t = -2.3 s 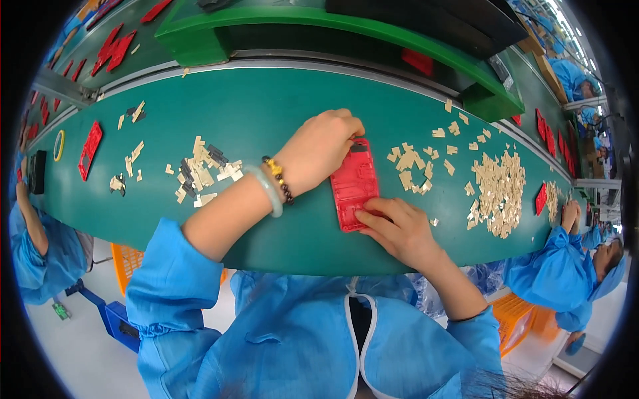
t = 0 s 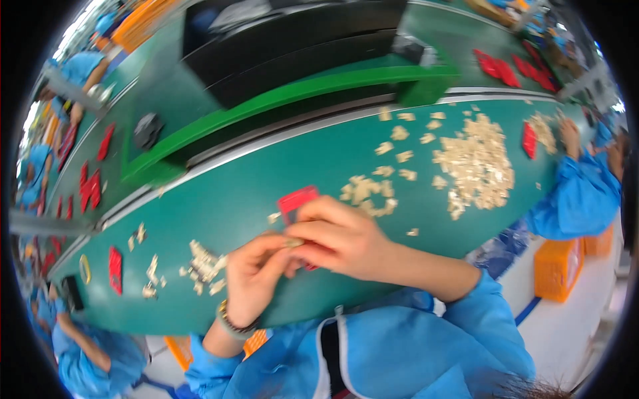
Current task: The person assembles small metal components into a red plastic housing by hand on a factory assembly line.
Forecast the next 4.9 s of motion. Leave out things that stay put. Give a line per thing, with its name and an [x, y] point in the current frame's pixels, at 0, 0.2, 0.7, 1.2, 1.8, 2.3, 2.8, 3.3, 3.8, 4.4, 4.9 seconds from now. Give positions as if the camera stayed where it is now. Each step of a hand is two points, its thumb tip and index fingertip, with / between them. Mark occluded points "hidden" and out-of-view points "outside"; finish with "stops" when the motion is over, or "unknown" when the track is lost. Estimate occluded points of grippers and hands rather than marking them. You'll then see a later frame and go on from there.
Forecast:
red plastic housing: [303, 221] [303, 221] [303, 221] [303, 230] [313, 229] [309, 228] [309, 229] [309, 235] [303, 249] [215, 131] [179, 153]
red plastic housing: [116, 270] [116, 270] [116, 270] [116, 270] [116, 270] [116, 270] [116, 270] [116, 270] [116, 270] [113, 269] [126, 288]
small black adhesive component: [293, 242] [328, 252] [317, 259] [310, 224] [305, 193] [307, 193] [302, 195] [308, 188] hidden hidden hidden
left hand: [289, 252]/[295, 240] [312, 271]/[321, 258] [313, 268]/[312, 258] [291, 238]/[301, 221] [314, 241]/[307, 216] [314, 238]/[308, 215] [311, 239]/[306, 215] [312, 224]/[308, 205] [314, 202]/[310, 197] [121, 289]/[112, 273] [134, 282]/[123, 266]
right hand: [299, 242]/[295, 232] [330, 248]/[320, 249] [325, 265]/[333, 251] [324, 227]/[321, 215] [309, 188]/[314, 191] [310, 189]/[314, 192] [308, 192]/[311, 193] [323, 197]/[319, 184] [341, 254]/[331, 242] [269, 131]/[255, 109] [265, 237]/[243, 232]

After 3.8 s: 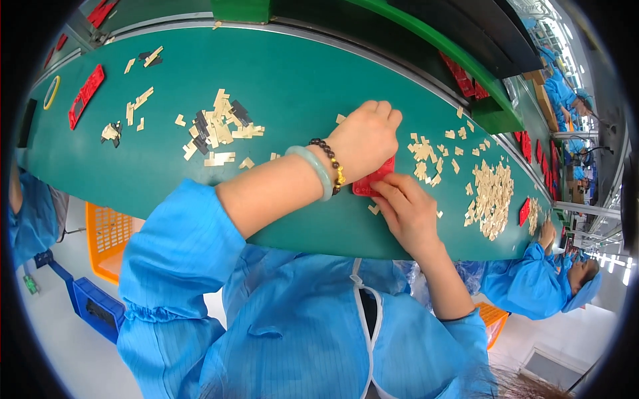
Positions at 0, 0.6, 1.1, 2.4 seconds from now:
red plastic housing: [375, 172] [340, 18] outside outside
red plastic housing: [86, 96] [88, 93] [87, 126] [379, 181]
left hand: [378, 141]/[375, 135] [81, 123]/[84, 98] [100, 123]/[99, 99] [393, 172]/[391, 169]
right hand: [373, 204]/[378, 185] [368, 58]/[370, 33] [321, 139]/[306, 118] [400, 184]/[415, 175]

